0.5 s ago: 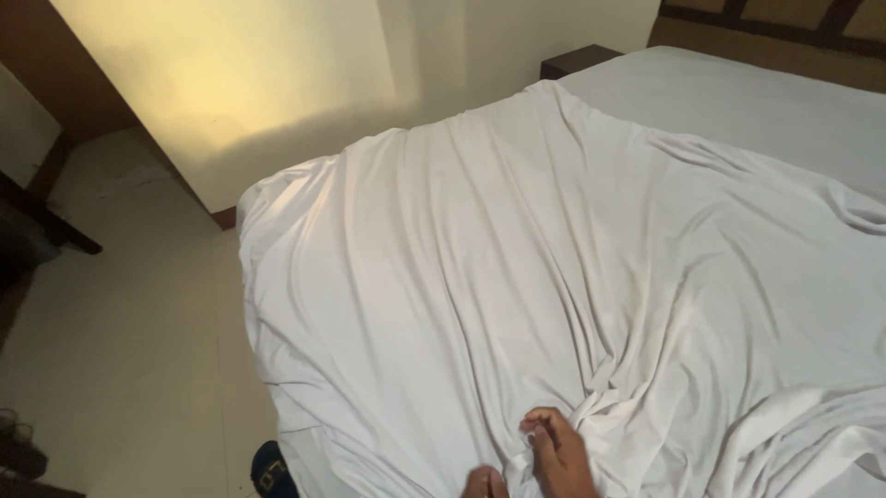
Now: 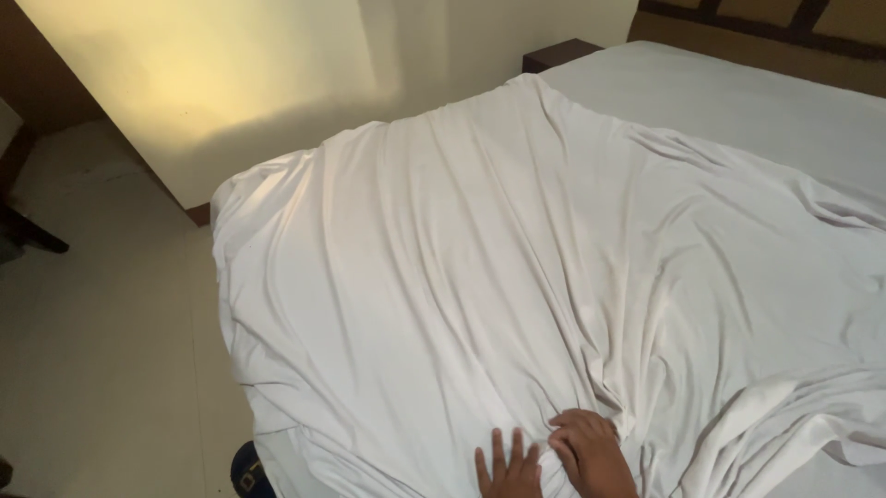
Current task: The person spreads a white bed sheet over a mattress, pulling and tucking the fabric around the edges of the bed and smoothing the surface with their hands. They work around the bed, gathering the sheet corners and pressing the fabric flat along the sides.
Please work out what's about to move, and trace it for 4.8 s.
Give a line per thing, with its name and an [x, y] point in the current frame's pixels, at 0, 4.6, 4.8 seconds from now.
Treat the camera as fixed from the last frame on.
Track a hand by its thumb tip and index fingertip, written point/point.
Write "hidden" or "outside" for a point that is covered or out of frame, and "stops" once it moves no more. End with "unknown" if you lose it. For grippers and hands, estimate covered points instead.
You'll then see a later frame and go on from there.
white bed sheet: [540, 284] hidden [518, 279]

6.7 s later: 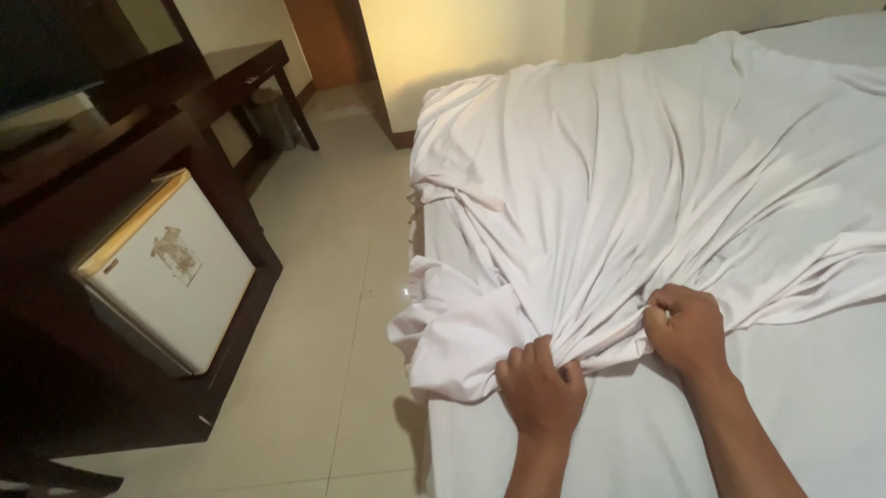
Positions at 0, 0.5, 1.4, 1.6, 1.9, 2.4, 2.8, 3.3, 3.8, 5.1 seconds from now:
white bed sheet: [644, 201] [632, 201] [635, 172] [631, 174] [626, 187] [599, 211] [585, 206] [588, 201] [588, 211] [620, 172]
left hand: [567, 360]/[549, 339] [562, 367]/[541, 321] [513, 367]/[477, 314] [496, 360]/[478, 317] [484, 372]/[480, 358] [506, 435]/[477, 405] [478, 378]/[473, 368] [459, 332]/[437, 306] [427, 337]/[429, 324] [622, 288]/[614, 248]
right hand: [655, 308]/[649, 308] [657, 321]/[644, 313] [600, 364]/[588, 331] [610, 359]/[598, 336] [636, 377]/[627, 364] [662, 415]/[656, 402] [597, 391]/[585, 369] [440, 378]/[459, 333] [440, 363]/[443, 353] [642, 330]/[651, 308]

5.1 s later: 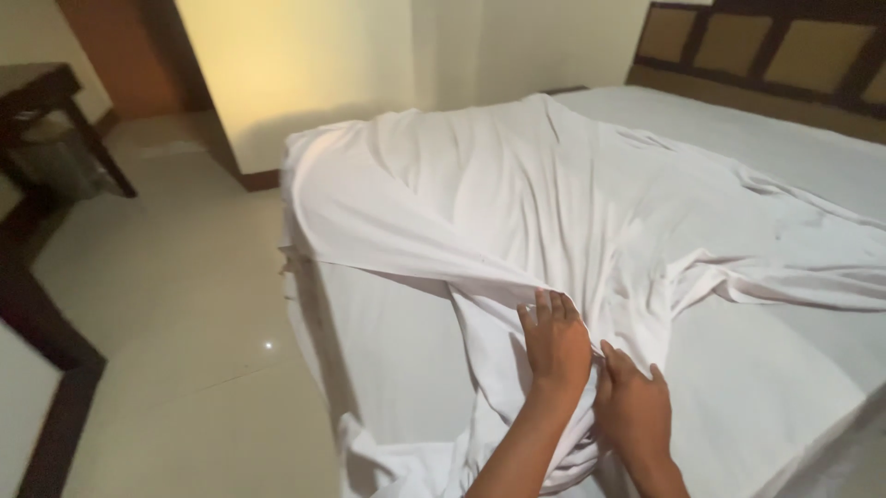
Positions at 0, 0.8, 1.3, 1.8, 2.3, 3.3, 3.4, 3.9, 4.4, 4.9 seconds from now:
white bed sheet: [554, 228] [558, 212] [542, 212] [541, 224] [505, 240] [495, 254] [494, 252] [482, 259] [502, 263] [518, 275]
left hand: [573, 331]/[559, 295] [559, 317]/[553, 312] [457, 288]/[443, 256] [448, 301]/[449, 294] [336, 363]/[341, 356] [316, 382]/[326, 374] [304, 388]/[316, 377] [260, 428]/[273, 410] [273, 447]/[282, 425] [425, 442]/[374, 417]
right hand: [601, 367]/[601, 344] [587, 341]/[595, 322] [517, 310]/[515, 283] [531, 314]/[535, 302] [406, 382]/[421, 382] [372, 429]/[366, 410] [364, 436]/[360, 425] [338, 473]/[330, 460] outside/[318, 489] [434, 478]/[448, 418]

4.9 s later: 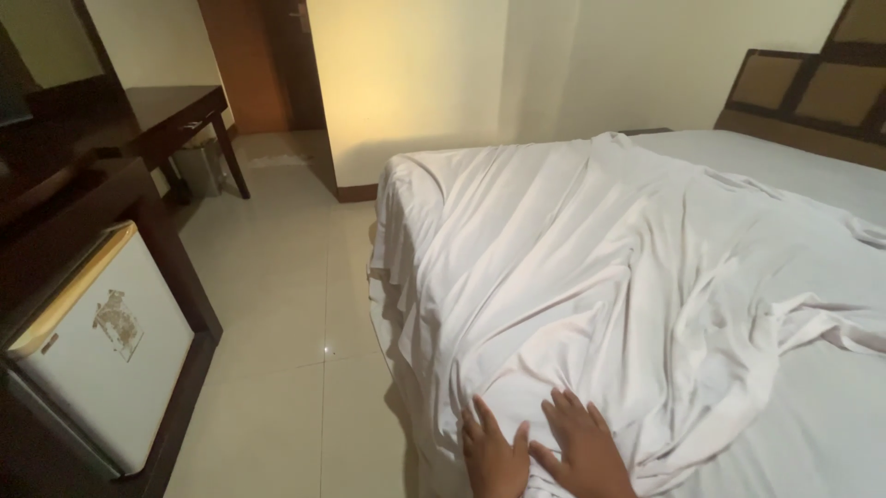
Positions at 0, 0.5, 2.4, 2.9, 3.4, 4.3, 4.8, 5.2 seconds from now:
white bed sheet: [616, 284] [650, 299] hidden [632, 297] [642, 296] [660, 310] [678, 304] [768, 318]
left hand: [518, 423]/[472, 396] [543, 464]/[494, 440] unknown
right hand: [532, 448]/[544, 400] outside/[611, 445] unknown

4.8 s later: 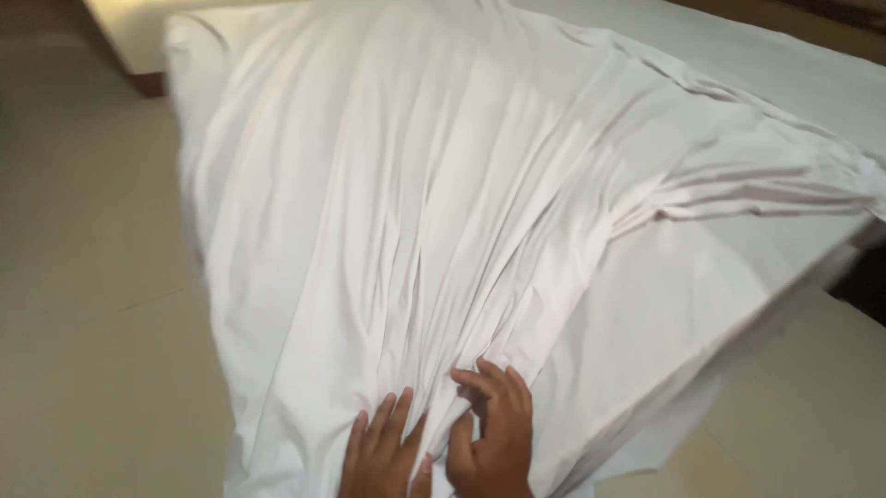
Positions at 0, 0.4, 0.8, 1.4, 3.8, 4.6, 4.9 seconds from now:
white bed sheet: [436, 187] [534, 194] [556, 190] [593, 212] [529, 201] [383, 160] [367, 154]
left hand: [424, 456]/[419, 411] [412, 440]/[405, 408] [479, 443]/[413, 410] [458, 472]/[456, 444] [402, 418]/[386, 390] [153, 202]/[141, 188] [257, 214]/[212, 199]
right hand: [473, 411]/[461, 378] [501, 378]/[487, 351] [555, 348]/[538, 330] [593, 357]/[583, 348] [672, 255]/[675, 238] [439, 84]/[427, 76] [399, 134]/[391, 116]

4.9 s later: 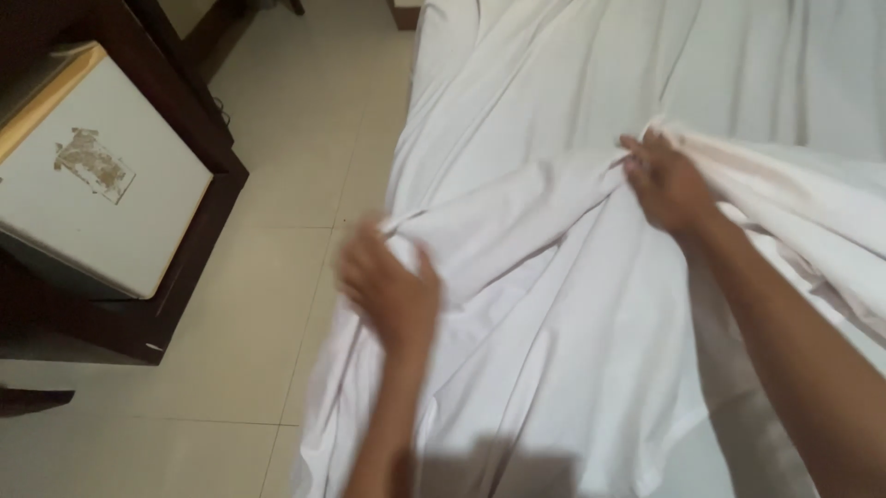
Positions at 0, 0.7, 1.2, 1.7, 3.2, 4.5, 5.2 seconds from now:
white bed sheet: [581, 208] [633, 195] [789, 269] outside outside [777, 407] outside
left hand: [422, 250]/[381, 223] [576, 419]/[550, 362] outside outside outside outside outside
right hand: [629, 169]/[626, 141] [637, 323]/[621, 292] [751, 466]/[731, 461] outside outside outside outside

